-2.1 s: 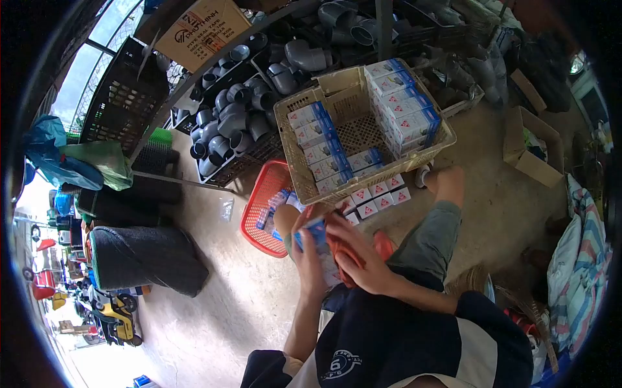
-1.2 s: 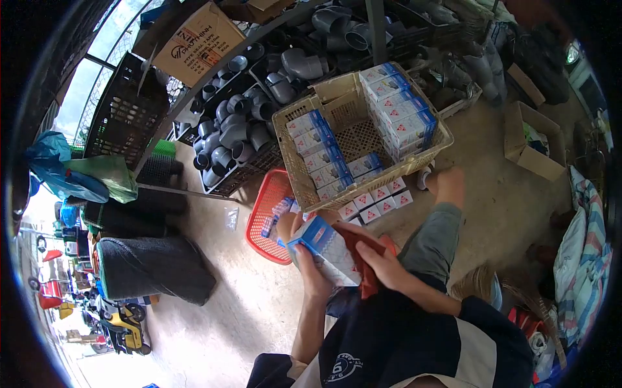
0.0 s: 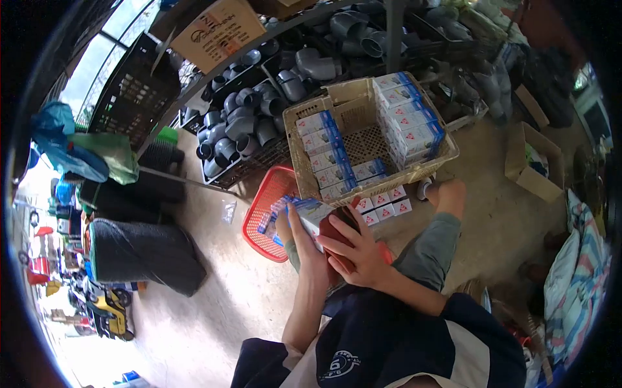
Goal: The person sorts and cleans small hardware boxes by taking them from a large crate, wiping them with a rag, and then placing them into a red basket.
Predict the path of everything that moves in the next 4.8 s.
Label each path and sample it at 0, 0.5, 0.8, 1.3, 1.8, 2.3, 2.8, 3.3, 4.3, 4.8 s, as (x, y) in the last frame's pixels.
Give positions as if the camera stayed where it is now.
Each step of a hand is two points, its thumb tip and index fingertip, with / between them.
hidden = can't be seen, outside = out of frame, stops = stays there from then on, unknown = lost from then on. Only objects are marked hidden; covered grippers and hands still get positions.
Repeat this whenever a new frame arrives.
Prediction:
red rag: (337, 236) (380, 236) (364, 247) (322, 258) (387, 247) (389, 250) (382, 251) (377, 248) (367, 242) (301, 267)
blue and white hardware box: (313, 221) (301, 224) (343, 240) (322, 262) (254, 236) (281, 208) (290, 199) stops
blue and white hardware box: (367, 171) (367, 171) (367, 171) (367, 171) (367, 171) (367, 171) (367, 171) (373, 168) (317, 260) (298, 256)
left hand: (294, 208)/(313, 202) (272, 209)/(296, 201) (361, 253)/(321, 214) (334, 268)/(309, 232) (242, 235)/(249, 229) (289, 210)/(272, 202) (281, 217)/(281, 212) (367, 166)/(375, 150) (287, 256)/(318, 232) (283, 271)/(291, 246)
right hand: (329, 258)/(318, 240) (383, 224)/(376, 207) (361, 244)/(350, 224) (320, 250)/(309, 240) (389, 229)/(386, 233) (394, 232)/(386, 238) (378, 239)/(379, 240) (368, 247)/(369, 244) (363, 231)/(358, 225) (304, 295)/(285, 272)

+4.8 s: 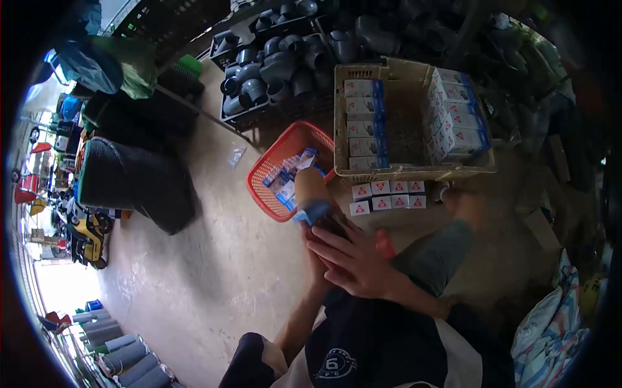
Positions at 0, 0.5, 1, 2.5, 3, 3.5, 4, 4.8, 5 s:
red rag: (332, 236) (346, 240) (373, 219) (362, 233) (369, 260) (365, 247) (391, 222) (388, 241) (381, 250)
blue and white hardware box: (314, 221) (322, 228) (343, 250) (308, 221) (314, 231) (314, 221) (341, 228) (337, 238) (330, 241)
left hand: (303, 235)/(321, 209) (344, 250)/(331, 221) (335, 239)/(338, 214) (285, 217)/(314, 189) (294, 215)/(318, 201) (309, 204)/(327, 197) (353, 214)/(352, 199) (326, 217)/(343, 202) (322, 220)/(336, 206)
right hand: (325, 270)/(312, 238) (345, 276)/(328, 251) (365, 224)/(367, 192) (355, 247)/(350, 218) (360, 256)/(349, 225) (357, 258)/(356, 224) (377, 240)/(375, 211) (386, 233)/(375, 202) (371, 244)/(364, 211)

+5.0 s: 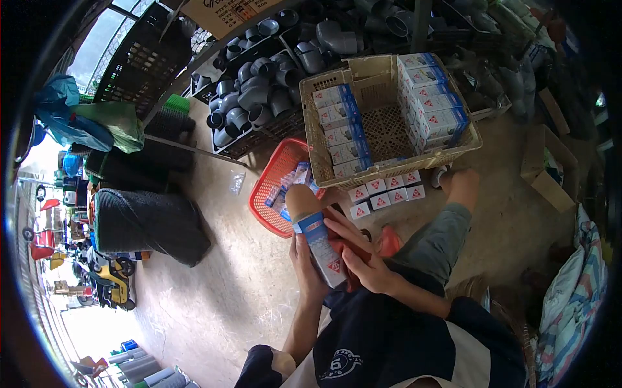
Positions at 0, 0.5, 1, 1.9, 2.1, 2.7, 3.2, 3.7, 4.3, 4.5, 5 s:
red rag: (350, 256) (327, 248) (319, 242) (341, 236) (344, 267) (340, 277) (309, 246) (296, 234) (389, 240) (386, 235) (390, 224)
blue and white hardware box: (322, 250) (315, 262) (309, 230) (330, 260) (297, 240) (282, 224) (307, 256) (304, 250) (291, 196) (300, 183) hidden
left hand: (297, 235)/(312, 219) (292, 249)/(292, 219) (301, 231)/(308, 212) (314, 241)/(324, 232) (275, 231)/(297, 216) (274, 224)/(291, 209) (315, 259)/(301, 241) (311, 254)/(294, 235) (296, 199)/(287, 196) (302, 190)/(291, 182) (283, 201)/(280, 197)
right hand: (339, 251)/(327, 222) (322, 254)/(305, 228) (323, 274)/(303, 254) (330, 235)/(317, 208) (335, 264)/(319, 241) (337, 268)/(325, 245) (310, 270)/(293, 253) (302, 244)/(289, 231) (385, 233)/(385, 230) (379, 233)/(380, 229) (388, 232)/(388, 226)

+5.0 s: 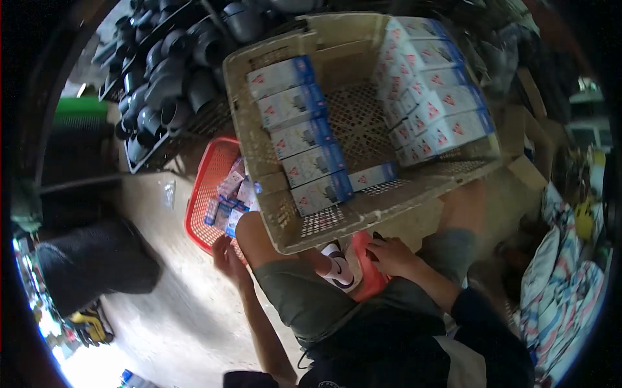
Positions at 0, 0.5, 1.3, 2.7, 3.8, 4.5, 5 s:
red rag: (374, 249) (357, 250) (361, 249) (351, 383) (367, 365) outside outside
blue and white hardware box: (372, 177) (380, 175) (296, 274) (321, 356) (346, 355) (336, 366) (321, 347)
left hand: (228, 243)/(222, 237) (378, 180)/(400, 157) (275, 312)/(265, 238) (345, 374)/(310, 358) (357, 367)/(332, 358) (308, 374)/(294, 343) (269, 381)/(286, 334)
right hand: (374, 261)/(371, 252) (356, 268)/(358, 260) (359, 257)/(357, 253) (356, 387)/(336, 375) (339, 361)/(315, 352) outside outside/(345, 379)

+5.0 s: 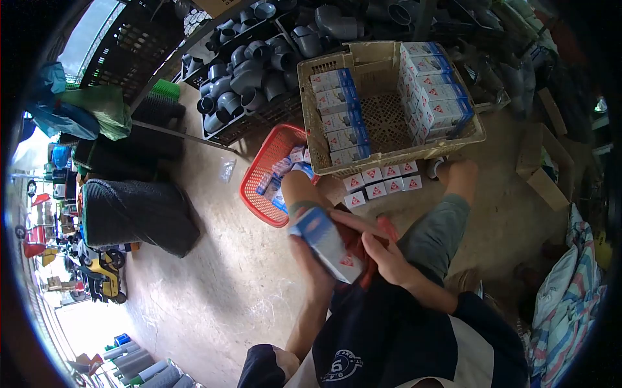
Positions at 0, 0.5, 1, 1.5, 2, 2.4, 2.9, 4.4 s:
red rag: (358, 250) (332, 238) (332, 229) (344, 239) (331, 252) (332, 250) (368, 229) (402, 239)
blue and white hardware box: (328, 244) (324, 246) (320, 248) (316, 250) (307, 238) (298, 232) (351, 246) (293, 180)
left hand: (281, 238)/(306, 212) (298, 235)/(319, 212) (335, 240)/(322, 223) (261, 229)/(301, 210) (283, 226)/(314, 214) (276, 222)/(290, 203) (319, 225)/(328, 205) (279, 181)/(288, 179)
right hand: (362, 233)/(335, 217) (324, 261)/(309, 229) (318, 250)/(311, 215) (336, 237)/(328, 204) (323, 274)/(308, 247) (324, 268)/(309, 242) (363, 196)/(345, 178) (403, 226)/(402, 222)

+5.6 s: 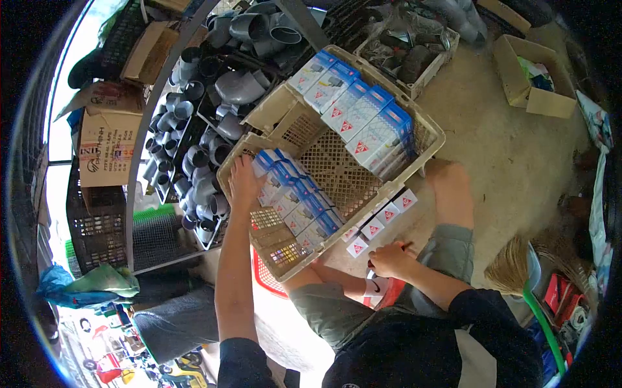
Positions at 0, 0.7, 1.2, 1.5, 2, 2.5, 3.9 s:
red rag: (389, 254) (348, 307) (286, 365) (275, 358) (287, 363) (319, 352) (264, 361)
blue and white hardware box: (255, 169) (308, 354) (279, 344) (293, 357) (280, 341) (299, 343) (311, 360)
left hand: (262, 177)/(248, 159) (291, 359)/(304, 344) (260, 349)/(266, 329) (274, 354)/(273, 335) (265, 351)/(261, 333) (275, 353)/(269, 332) (278, 351)/(279, 326)
right hand: (373, 268)/(379, 260) (340, 291)/(335, 269) outside/(279, 371) (287, 377)/(264, 357) (300, 383)/(275, 370) (304, 344)/(292, 322) (275, 375)/(246, 364)

